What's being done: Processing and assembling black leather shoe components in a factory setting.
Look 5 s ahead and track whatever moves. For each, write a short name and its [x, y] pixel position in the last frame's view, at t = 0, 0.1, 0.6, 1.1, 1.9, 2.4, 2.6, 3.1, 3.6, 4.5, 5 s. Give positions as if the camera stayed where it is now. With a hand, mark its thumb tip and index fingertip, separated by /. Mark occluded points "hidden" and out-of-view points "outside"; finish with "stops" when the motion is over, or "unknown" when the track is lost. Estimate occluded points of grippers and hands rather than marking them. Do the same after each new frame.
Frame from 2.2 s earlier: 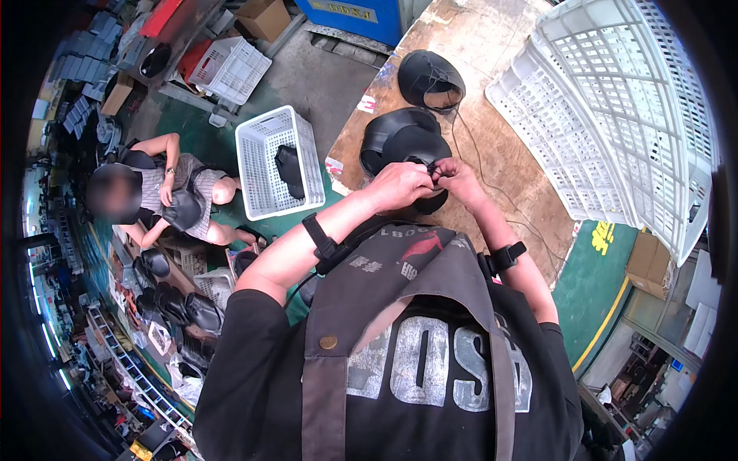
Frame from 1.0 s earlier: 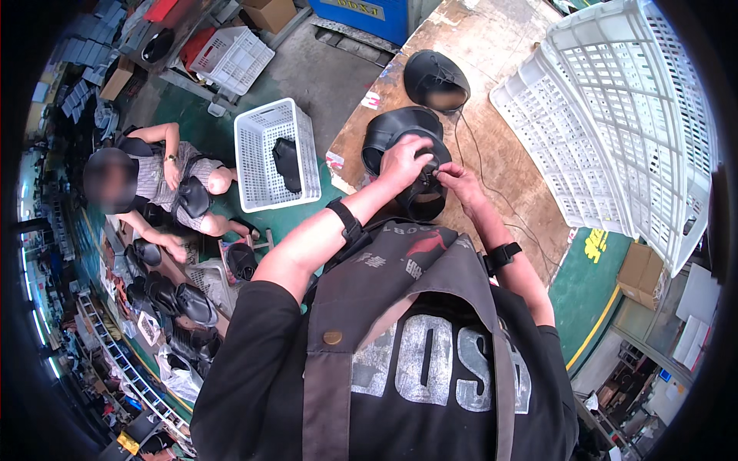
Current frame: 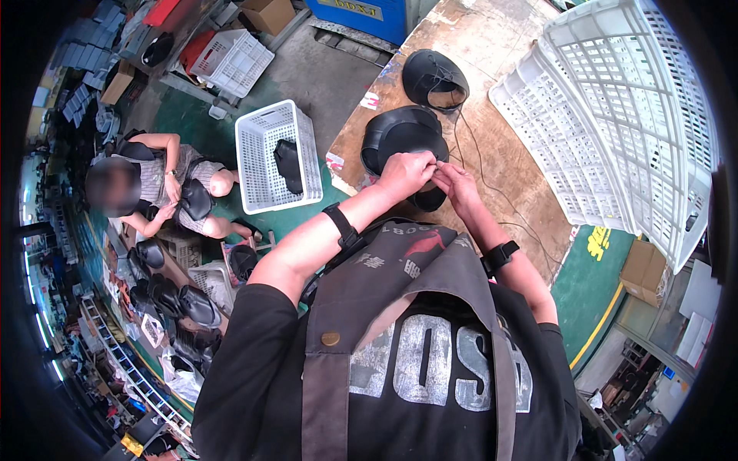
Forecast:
black leather shoe upper: [417, 159] [418, 159] [418, 159] [422, 166] [421, 162] [442, 97] [439, 72] [442, 81] stops
thin black shoelace: [492, 204] [492, 204] [492, 204] [492, 204] [492, 204] [492, 204] [492, 204] [492, 204] [469, 193] [459, 183] [402, 126]
left hand: [431, 166]/[429, 163] [432, 168]/[429, 166] [429, 165]/[425, 162] [420, 152]/[418, 152] [419, 172]/[435, 150] [426, 109]/[452, 92] [439, 79]/[459, 67] [442, 82]/[457, 74] [431, 142]/[439, 139] [441, 174]/[439, 171] [306, 79]/[304, 77]
right hand: [442, 164]/[437, 163] [442, 165]/[436, 166] [439, 165]/[432, 171] [435, 173]/[430, 182] [449, 183]/[456, 161] [471, 129]/[481, 119] [480, 117]/[490, 103] [477, 184]/[481, 175] [466, 222]/[473, 220] [470, 202]/[461, 206] [471, 196]/[461, 196]

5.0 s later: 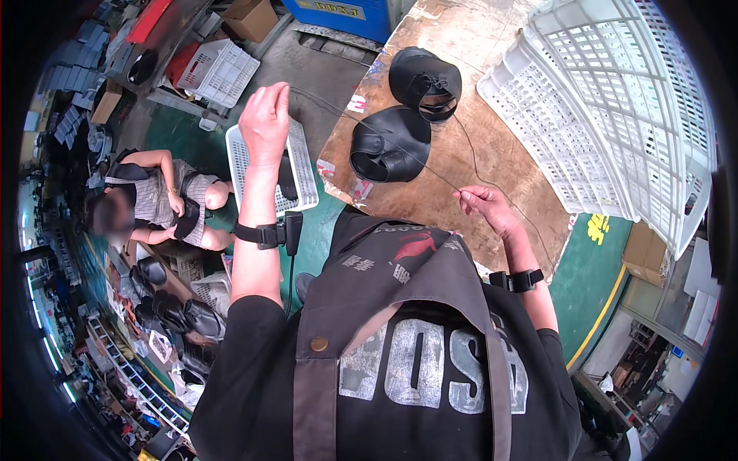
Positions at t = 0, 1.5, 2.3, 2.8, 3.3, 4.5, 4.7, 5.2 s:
black leather shoe upper: [391, 145] [426, 193] [429, 166] [435, 169] [435, 168] [449, 167] [446, 170] [445, 172]
thin black shoelace: [386, 135] [595, 79] [495, 107] [354, 167] [383, 181] [388, 117] [389, 124] [393, 126]
left hand: [289, 90]/[287, 88] [504, 92]/[526, 85] [591, 393]/[590, 388] [425, 143]/[424, 145] [261, 95]/[263, 94] [436, 173]/[434, 170] [431, 178]/[429, 176] [432, 185]/[428, 185]
right hand: [465, 194]/[455, 195] [439, 199]/[437, 196] [443, 192]/[441, 176] [443, 185]/[440, 178] [446, 182]/[440, 179] [453, 179]/[454, 182] [449, 182]/[449, 183] [445, 187]/[440, 186]

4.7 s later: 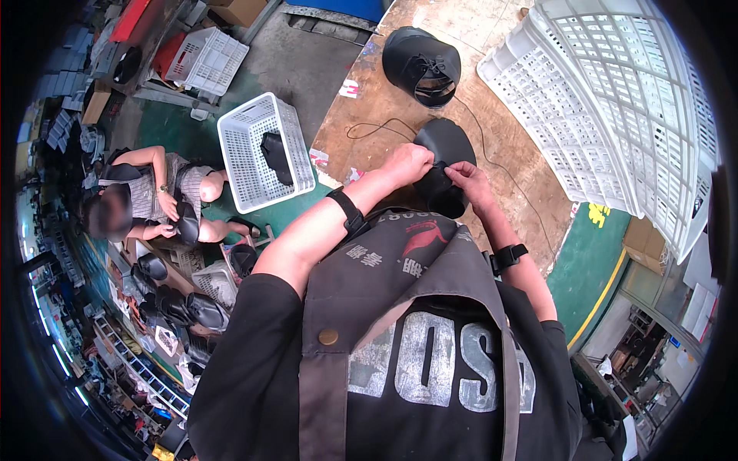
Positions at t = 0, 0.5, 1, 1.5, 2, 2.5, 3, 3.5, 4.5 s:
black leather shoe upper: [445, 164] [443, 164] [436, 168] [437, 167] [430, 164] [425, 163] [425, 159] [425, 164] [436, 156]
thin black shoelace: [381, 127] [383, 127] [380, 129] [386, 131] [378, 133] [376, 132] [403, 109] [395, 115] [462, 160]
left hand: [429, 166]/[427, 163] [430, 173]/[426, 173] [421, 181]/[422, 180] [427, 179]/[427, 174] [437, 177]/[434, 171] [411, 144]/[415, 148] [442, 151]/[443, 151] [440, 165]/[435, 162] [418, 171]/[417, 153]
right hand: [447, 170]/[448, 171] [443, 174]/[438, 174] [437, 184]/[431, 185] [434, 182]/[433, 184] [443, 172]/[445, 174] [451, 183]/[456, 177] [457, 167]/[451, 169] [455, 167]/[448, 166] [501, 167]/[491, 165]

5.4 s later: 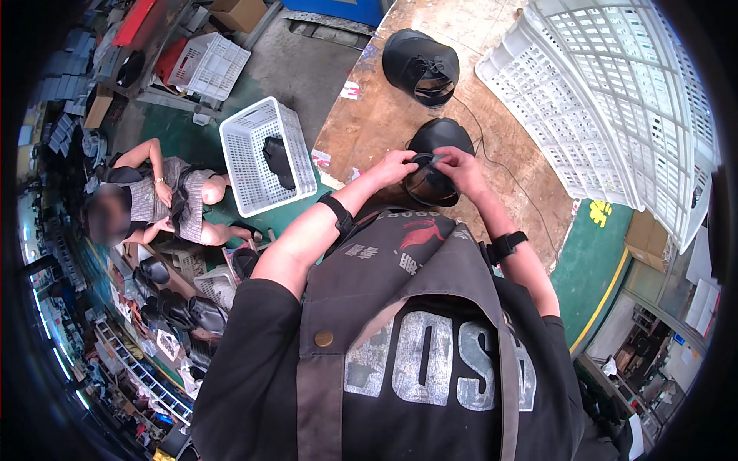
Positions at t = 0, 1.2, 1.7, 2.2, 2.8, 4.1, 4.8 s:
thin black shoelace: [474, 149] [429, 166] [419, 144] [398, 133] [423, 129] [448, 172] [471, 190]
left hand: [417, 166]/[420, 163] [425, 165]/[431, 164] [383, 131]/[384, 133] [322, 100]/[326, 97] [447, 168]/[445, 164] [440, 169]/[450, 154] [412, 168]/[403, 147]
right hand: [438, 163]/[437, 153] [434, 167]/[442, 159] [482, 171]/[475, 137] [481, 167]/[483, 147] [465, 161]/[464, 164] [453, 175]/[453, 172] [506, 196]/[508, 193]

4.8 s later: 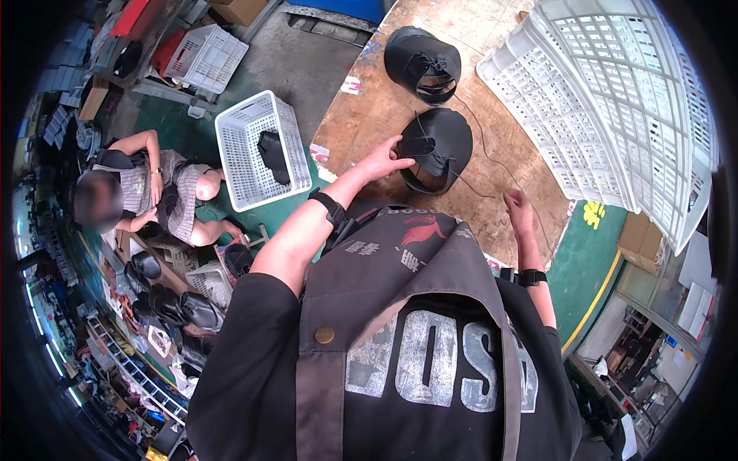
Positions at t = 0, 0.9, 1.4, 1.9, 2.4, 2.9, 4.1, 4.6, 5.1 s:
thin black shoelace: [469, 189] [392, 123] [377, 123] [407, 137] [448, 171] [450, 168] hidden [473, 166] [494, 175]
left hand: [412, 165]/[402, 145] [327, 84]/[330, 80] [306, 88]/[296, 81] [395, 106]/[395, 105] [439, 168]/[437, 166] [446, 164]/[443, 162] [442, 161]/[443, 145] [396, 161]/[405, 147] [426, 171]/[421, 162]
right hand: [504, 196]/[506, 193] [453, 181]/[464, 177] [452, 176]/[463, 177] [454, 170]/[458, 169] [458, 166]/[454, 167] [458, 165]/[455, 165] [464, 161]/[463, 162] [516, 162]/[510, 160] [543, 141]/[538, 137]

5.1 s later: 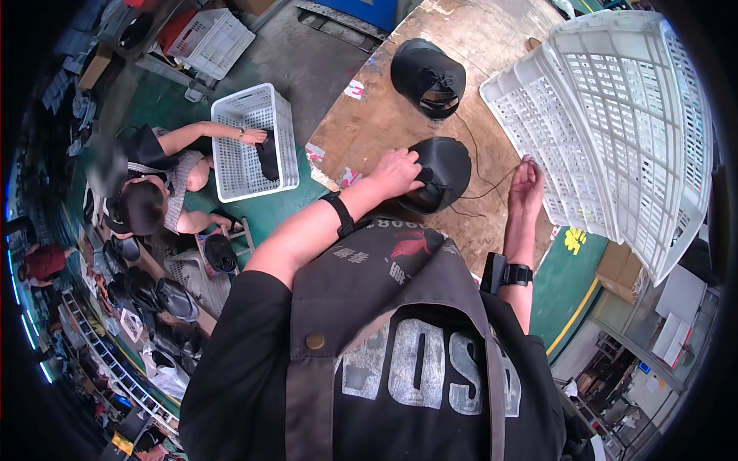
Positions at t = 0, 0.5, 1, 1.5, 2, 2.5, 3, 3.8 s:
thin black shoelace: [484, 194] [429, 180] [428, 178] [423, 186] [414, 178] [404, 169] [415, 180] [446, 156]
left hand: [419, 182]/[414, 173] [415, 176]/[416, 176] [419, 179]/[421, 177] [417, 183]/[417, 179] [424, 176]/[423, 177] [360, 147]/[361, 148] [361, 134]/[362, 136] [443, 126]/[445, 127]
right hand: [536, 167]/[532, 162] [430, 186]/[432, 174] [430, 184]/[438, 177] [428, 191]/[434, 182] [429, 183]/[439, 176] [461, 206]/[460, 179] [478, 203]/[473, 207] [446, 160]/[450, 151]

